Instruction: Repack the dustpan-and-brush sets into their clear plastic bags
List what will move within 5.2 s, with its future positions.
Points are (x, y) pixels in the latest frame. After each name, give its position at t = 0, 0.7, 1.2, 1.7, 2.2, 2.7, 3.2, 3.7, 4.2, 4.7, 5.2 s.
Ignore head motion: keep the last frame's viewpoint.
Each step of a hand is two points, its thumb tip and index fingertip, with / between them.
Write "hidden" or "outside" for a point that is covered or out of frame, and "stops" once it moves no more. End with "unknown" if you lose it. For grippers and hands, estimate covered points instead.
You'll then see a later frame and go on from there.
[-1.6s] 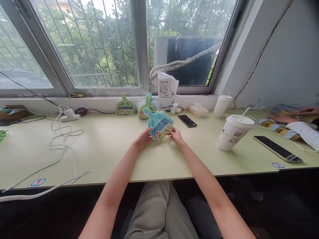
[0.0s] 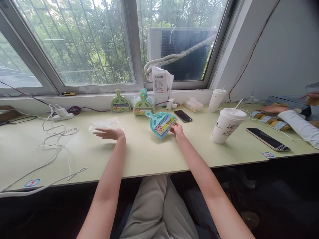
teal dustpan: (161, 124) (154, 125) (160, 131) (158, 132) (147, 132) (147, 133) (149, 136) (148, 129) (161, 134) (164, 135) (166, 135)
small teal brush: (161, 123) (154, 125) (160, 131) (159, 132) (169, 132) (172, 133) (173, 136) (171, 139) (165, 133) stops
colorful label card: (166, 125) (165, 127) (201, 131) stops
left hand: (115, 130)/(96, 131) (147, 124)/(148, 125) (150, 124)/(154, 127) (152, 124)/(157, 129) (136, 127)/(138, 128) (133, 126)/(135, 127) (140, 129)/(139, 131) (140, 131)/(138, 135) (158, 137)/(154, 141) (153, 135)/(153, 124) (153, 134)/(156, 135)
right hand: (169, 124)/(171, 123) (167, 125)/(165, 127) (190, 120)/(179, 121) (163, 125)/(162, 128) (174, 125)/(174, 127) (174, 124)/(173, 126) (171, 130)/(172, 127) (168, 135)/(168, 128) (165, 130)/(164, 125) (161, 134)/(162, 130) (162, 135)/(162, 132)

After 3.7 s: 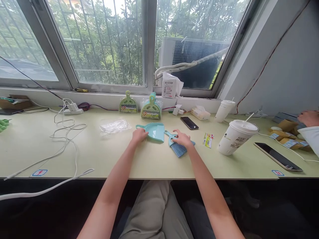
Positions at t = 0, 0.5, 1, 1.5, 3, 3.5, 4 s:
teal dustpan: (154, 131) (168, 139) (170, 140) (172, 140) (150, 128) (163, 139) (164, 140)
small teal brush: (177, 145) (171, 138) (170, 138) (173, 138) (150, 128) (162, 141) (163, 140)
colorful label card: (208, 140) (208, 140) (208, 140) (208, 140) (196, 129) (166, 140) (167, 145)
left hand: (146, 133)/(144, 137) (164, 141)/(160, 144) (159, 139)/(160, 127) (159, 138)/(162, 139) (145, 126)/(145, 127) (159, 136)/(158, 139) (160, 140)/(160, 141)
right hand: (174, 140)/(174, 133) (171, 135)/(171, 130) (167, 138)/(168, 135) (168, 139)/(168, 137) (195, 126)/(204, 124) (165, 142)/(166, 139) (166, 146)/(166, 137)

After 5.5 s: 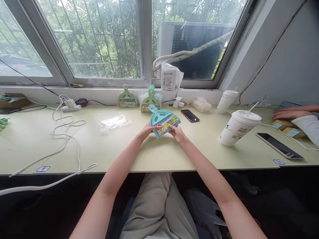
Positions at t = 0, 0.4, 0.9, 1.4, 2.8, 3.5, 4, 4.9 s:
teal dustpan: (163, 121) (163, 122) (163, 121) (166, 122) (165, 125) (161, 128) (166, 120) (166, 117)
small teal brush: (163, 120) (163, 120) (163, 120) (166, 120) (165, 124) (161, 126) (166, 119) (166, 116)
clear plastic bag: (114, 122) (114, 122) (114, 122) (141, 124) (136, 125) (139, 121) (148, 106) (156, 104)
left hand: (161, 127)/(161, 121) (160, 127)/(159, 122) (132, 120)/(124, 114) (152, 125)/(148, 120) (145, 125)/(142, 126) (143, 123)/(144, 124) (140, 113)/(128, 109) (155, 118)/(158, 114)

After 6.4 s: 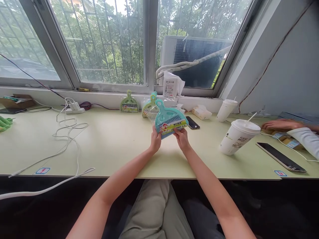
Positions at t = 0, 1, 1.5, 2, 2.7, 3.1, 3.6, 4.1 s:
left hand: (161, 129)/(157, 122) (167, 133)/(167, 131) (167, 135)/(167, 132) (165, 132)/(166, 129) (167, 133)/(168, 131) (167, 132)/(167, 130) (167, 132)/(168, 131) (173, 136)/(176, 136)
right hand: (174, 128)/(176, 125) (176, 127)/(175, 126) (182, 125)/(181, 127) (174, 129)/(175, 125) (173, 131)/(175, 126) (173, 130)/(175, 126) (173, 131)/(174, 126) (175, 130)/(177, 126)

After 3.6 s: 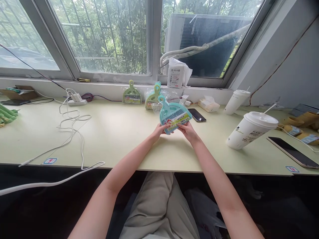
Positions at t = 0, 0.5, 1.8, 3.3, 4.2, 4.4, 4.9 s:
teal dustpan: (174, 116) (177, 114) (165, 119) (174, 112) (174, 113) (174, 112) (160, 112)
small teal brush: (174, 114) (177, 114) (165, 117) (174, 111) (174, 112) (174, 111) (160, 111)
colorful label card: (176, 120) (180, 120) (169, 125) (177, 120) (176, 120) (176, 119) (162, 117)
clear plastic bag: (169, 105) (172, 106) (164, 117) (174, 115) (174, 116) (174, 115) (159, 114)
left hand: (172, 125)/(172, 123) (179, 129)/(181, 129) (168, 119)/(174, 120) (170, 122)/(166, 112) (170, 121)/(166, 115) (170, 121)/(166, 115) (155, 120)/(156, 116)
right hand: (178, 124)/(179, 118) (180, 122)/(183, 118) (170, 128)/(169, 124) (178, 122)/(179, 117) (178, 122)/(177, 119) (177, 122)/(177, 119) (183, 123)/(183, 113)

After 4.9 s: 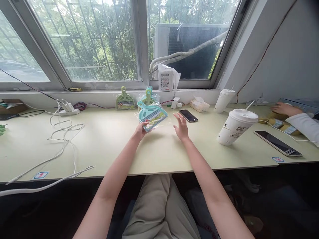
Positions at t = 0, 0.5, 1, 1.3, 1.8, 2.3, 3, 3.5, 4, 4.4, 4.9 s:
teal dustpan: (152, 116) (159, 120) (163, 122) (165, 118) (165, 117) (162, 122) (161, 125) (163, 124) (160, 126) (163, 120) (162, 120)
small teal brush: (152, 115) (159, 119) (163, 121) (165, 117) (165, 116) (162, 121) (161, 124) (163, 123) (159, 125) (163, 120) (162, 121)
colorful label card: (155, 121) (161, 125) (163, 127) (165, 124) (164, 123) (162, 125) (161, 128) (163, 127) (160, 131) (163, 128) (161, 127)
clear plastic bag: (152, 118) (159, 121) (163, 123) (165, 119) (164, 118) (162, 123) (161, 125) (163, 125) (160, 127) (163, 122) (162, 122)
left hand: (148, 124)/(149, 120) (154, 127)/(155, 125) (157, 126)/(155, 120) (159, 126)/(157, 118) (159, 126)/(158, 120) (155, 126)/(154, 127) (156, 122)/(158, 129) (158, 125)/(157, 127) (155, 130)/(153, 128) (156, 127)/(153, 121) (153, 127)/(151, 121)
right hand: (175, 125)/(174, 115) (174, 122)/(171, 120) (174, 124)/(175, 121) (176, 123)/(178, 120) (175, 122)/(177, 120) (168, 128)/(171, 117) (167, 128)/(167, 129) (170, 127)/(169, 127) (168, 130)/(167, 127) (171, 126)/(172, 121) (170, 127)/(171, 122)

